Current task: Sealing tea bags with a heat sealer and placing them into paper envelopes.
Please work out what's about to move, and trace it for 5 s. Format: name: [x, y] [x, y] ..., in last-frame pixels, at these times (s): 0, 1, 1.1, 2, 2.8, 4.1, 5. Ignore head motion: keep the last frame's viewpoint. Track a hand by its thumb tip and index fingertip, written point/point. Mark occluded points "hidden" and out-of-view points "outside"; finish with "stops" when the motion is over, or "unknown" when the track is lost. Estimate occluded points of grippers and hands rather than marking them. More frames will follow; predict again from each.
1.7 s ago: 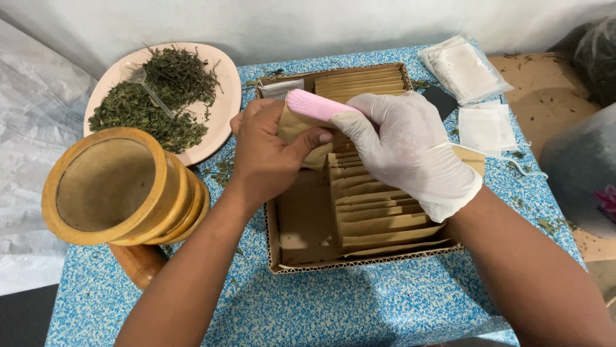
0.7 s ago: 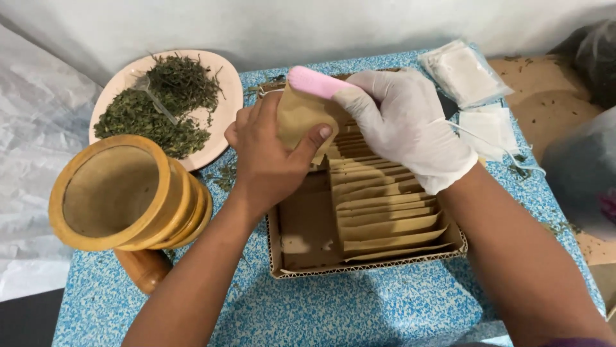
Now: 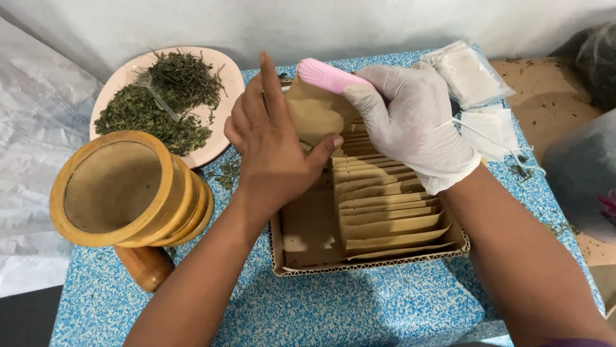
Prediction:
pink heat sealer: [335, 80] [333, 85] [332, 85] [333, 83] [333, 81] [332, 83] [351, 58]
brown paper envelope: [318, 112] [318, 114] [318, 114] [320, 114] [320, 113] [319, 115] [320, 98]
left hand: [344, 134]/[262, 59] [330, 128]/[294, 99] [332, 129]/[294, 106] [338, 134]/[293, 108] [339, 133]/[293, 113] [339, 134]/[294, 113] [342, 135]/[278, 91]
right hand: [345, 79]/[369, 110] [345, 87]/[375, 112] [345, 87]/[375, 112] [342, 80]/[380, 111] [341, 81]/[378, 112] [342, 84]/[375, 110] [374, 63]/[379, 114]

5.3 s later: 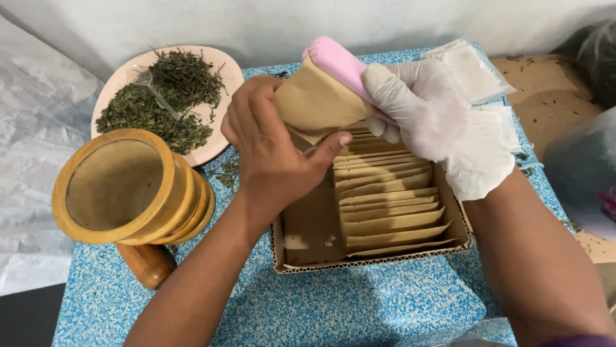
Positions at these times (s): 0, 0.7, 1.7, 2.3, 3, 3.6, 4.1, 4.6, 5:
pink heat sealer: [346, 67] [325, 105] [326, 109] [316, 118] [326, 110] [379, 68] [351, 103] [347, 110] [357, 99]
brown paper envelope: [320, 100] [328, 150] [328, 151] [323, 146] [328, 150] [358, 117] [350, 152] [353, 160] [360, 160]
left hand: [348, 134]/[279, 88] [338, 126]/[304, 91] [317, 119]/[311, 103] [349, 142]/[299, 110] [321, 122]/[317, 102] [320, 129]/[310, 99] [333, 138]/[315, 99] [327, 129]/[313, 102] [333, 135]/[323, 114]
right hand: [367, 67]/[376, 126] [340, 105]/[353, 136] [342, 109]/[382, 135] [331, 116]/[361, 147] [342, 110]/[381, 136] [393, 65]/[407, 118] [363, 91]/[416, 131] [357, 107]/[408, 127] [361, 101]/[407, 121]

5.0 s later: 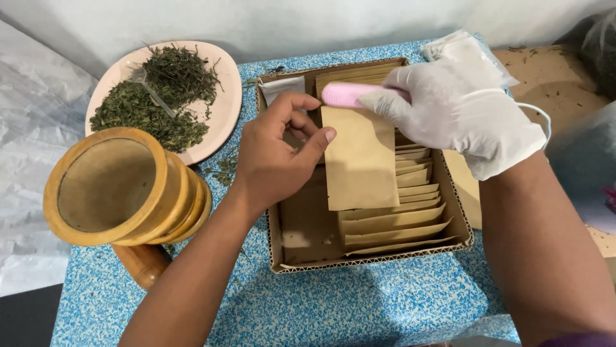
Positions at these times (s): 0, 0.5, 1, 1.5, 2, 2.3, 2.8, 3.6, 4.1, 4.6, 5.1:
pink heat sealer: [354, 94] [377, 93] [452, 132] [543, 169] [518, 185] [511, 195] [505, 192] [494, 184] stops
brown paper envelope: [359, 157] [374, 150] [374, 150] [374, 150] [374, 150] [374, 150] [374, 150] [366, 161] [358, 150] [368, 125] [379, 110]
left hand: [330, 132]/[320, 110] [323, 117]/[307, 69] [418, 123]/[420, 81] [506, 159]/[519, 119] [503, 174]/[506, 152] [504, 190]/[506, 165] [468, 162]/[484, 65] [354, 170]/[292, 85] [341, 148]/[313, 92] [353, 102]/[325, 72] [338, 121]/[334, 104]
right hand: [359, 97]/[407, 116] [364, 106]/[395, 100] [445, 144]/[479, 137] [526, 179]/[547, 130] [512, 197]/[532, 168] [503, 207]/[523, 179] [503, 171]/[524, 134] [359, 130]/[364, 81] [365, 143]/[374, 94] [384, 111]/[370, 77] [414, 95]/[395, 75]

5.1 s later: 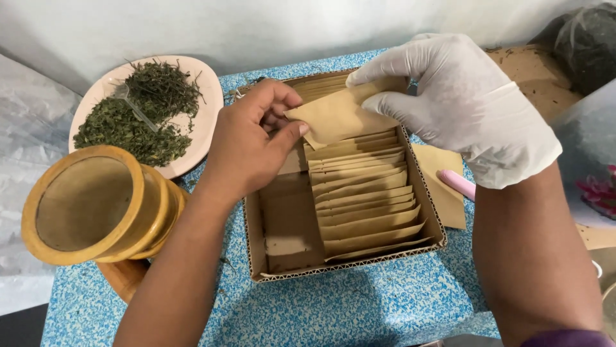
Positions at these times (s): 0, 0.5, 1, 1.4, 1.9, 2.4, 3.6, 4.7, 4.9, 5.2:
brown paper envelope: [343, 116] [346, 129] [348, 135] [347, 140] [343, 145] [343, 151] [341, 152] [341, 152] hidden hidden
left hand: [305, 128]/[299, 112] [306, 134]/[315, 114] [314, 136]/[323, 124] [319, 142]/[325, 132] [333, 170]/[331, 131] [334, 173]/[330, 150] [341, 171]/[325, 121] [327, 145]/[308, 100] [297, 117]/[277, 81] [263, 106]/[256, 94]
right hand: [373, 100]/[354, 82] [379, 115]/[356, 100] [368, 127]/[364, 117] [372, 130]/[364, 123] [365, 143]/[358, 132] [366, 146]/[357, 145] [357, 160]/[349, 143] [357, 162]/[344, 130] [345, 158]/[334, 119] [320, 131]/[310, 97]

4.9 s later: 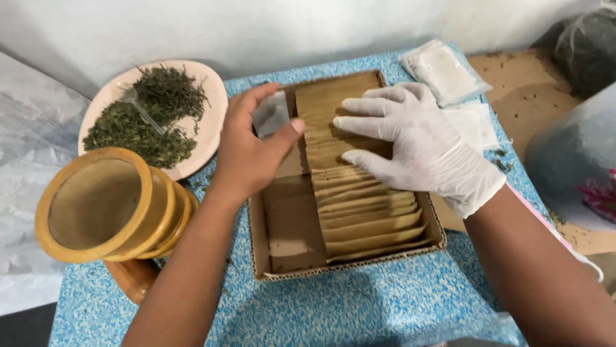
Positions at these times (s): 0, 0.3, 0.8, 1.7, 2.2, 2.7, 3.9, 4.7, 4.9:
white filled tea bag: [271, 113] [271, 113] [266, 106] [272, 109] [265, 83] [320, 116] [357, 157] [353, 150] [353, 150]
left hand: [298, 122]/[279, 87] [265, 111]/[259, 99] [256, 102]/[256, 112] [254, 101]/[259, 109] [242, 76]/[252, 76] [310, 98]/[294, 72] [346, 135]/[333, 98] [381, 178]/[353, 106] [385, 183]/[351, 108]
right hand: [344, 161]/[334, 124] [321, 135]/[310, 102] [309, 127]/[294, 105] [306, 127]/[293, 111] [296, 102]/[272, 82] [333, 97]/[319, 44] [364, 150]/[359, 113] [370, 167]/[358, 118] [366, 167]/[356, 118]

